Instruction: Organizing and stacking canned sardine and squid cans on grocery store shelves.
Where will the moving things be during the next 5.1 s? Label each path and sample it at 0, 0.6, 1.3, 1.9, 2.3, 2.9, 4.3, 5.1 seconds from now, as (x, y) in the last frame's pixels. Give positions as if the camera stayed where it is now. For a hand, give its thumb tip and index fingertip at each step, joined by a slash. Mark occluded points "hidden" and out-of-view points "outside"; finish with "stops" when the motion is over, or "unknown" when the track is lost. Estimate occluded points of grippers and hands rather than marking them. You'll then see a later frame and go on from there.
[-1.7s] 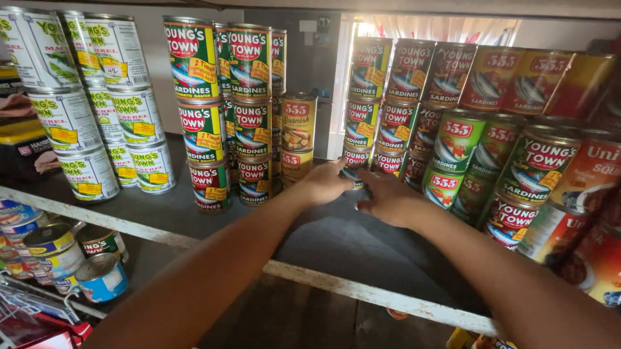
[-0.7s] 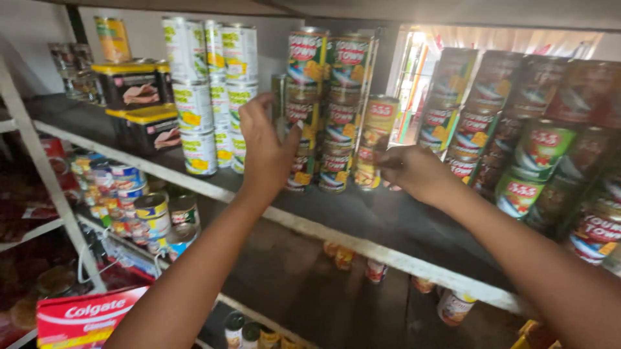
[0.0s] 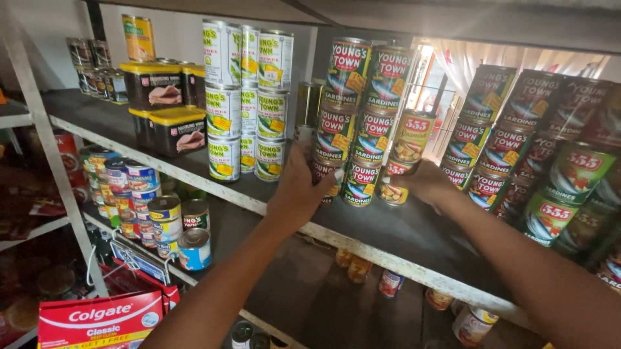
stack of two yellow 555 Spanish sardine cans: (406, 158) (464, 186) (581, 219) (588, 222) (597, 220) stops
stack of three Young's Town sardine cans: (375, 134) (375, 134) (375, 134) (375, 134) (375, 134) (375, 134) (404, 143) (432, 138)
left hand: (333, 173)/(312, 145) (448, 204)/(433, 171) (563, 232)/(539, 217) (577, 238)/(554, 214) (573, 231)/(560, 214) (546, 179)/(532, 166) (377, 186)/(374, 166) (403, 174)/(394, 154)
right hand: (390, 182)/(393, 175) (441, 210)/(445, 198) (549, 247)/(549, 230) (577, 267)/(592, 271) (573, 278)/(570, 262) (554, 258)/(552, 244) (386, 195)/(392, 191) (412, 190)/(414, 182)

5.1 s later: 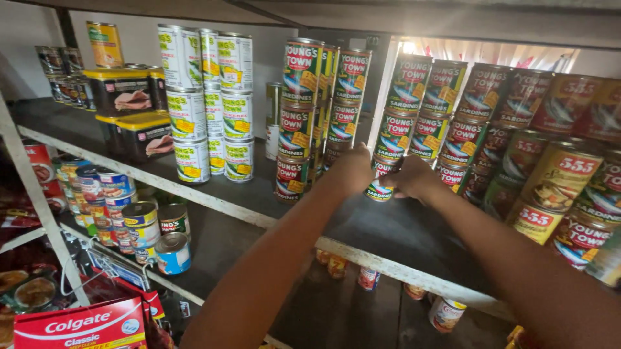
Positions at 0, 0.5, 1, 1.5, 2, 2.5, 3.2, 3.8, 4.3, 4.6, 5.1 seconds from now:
stack of three Young's Town sardine cans: (343, 124) (343, 124) (343, 124) (343, 124) (343, 124) (343, 124) (343, 124) (343, 124) (343, 124) (354, 125) (365, 129)
left hand: (371, 169)/(363, 151) (376, 178)/(365, 166) (373, 179)/(366, 149) (380, 173)/(371, 156) (383, 180)/(376, 173) (386, 179)/(375, 171) (383, 177)/(382, 171) (380, 163)/(376, 151) (348, 174)/(330, 140) (355, 173)/(339, 146) (357, 181)/(345, 155)
right hand: (380, 184)/(383, 177) (383, 187)/(390, 180) (391, 191)/(391, 195) (392, 188)/(391, 185) (392, 186)/(389, 178) (394, 188)/(390, 176) (396, 192)/(390, 178) (397, 184)/(391, 179) (360, 167)/(368, 154) (349, 169)/(350, 167) (352, 172)/(360, 170)

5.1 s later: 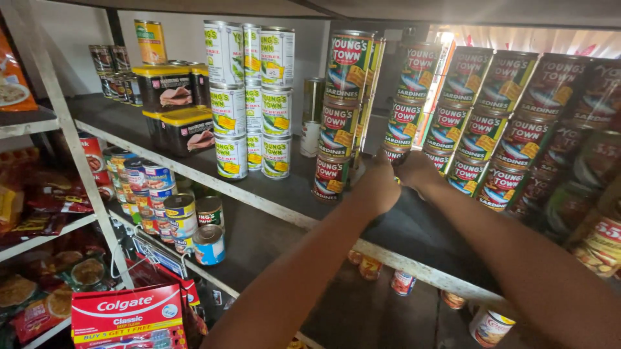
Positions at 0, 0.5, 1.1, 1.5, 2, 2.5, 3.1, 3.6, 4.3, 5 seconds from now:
stack of three Young's Town sardine cans: (339, 130) (339, 130) (339, 130) (339, 130) (339, 130) (339, 130) (339, 130) (339, 130) (331, 127) (403, 141)
left hand: (394, 179)/(382, 150) (395, 182)/(381, 155) (399, 163)/(389, 154) (391, 164)/(384, 154) (398, 165)/(384, 152) (404, 165)/(391, 158) (400, 171)/(394, 154) (401, 160)/(395, 153) (326, 180)/(320, 171) (390, 198)/(382, 187)
right hand: (389, 169)/(397, 166) (399, 180)/(407, 177) (407, 173)/(400, 170) (403, 175)/(400, 172) (405, 177)/(402, 170) (403, 183)/(401, 168) (404, 185)/(403, 169) (403, 175)/(403, 163) (353, 188)/(347, 173) (403, 195)/(396, 184)

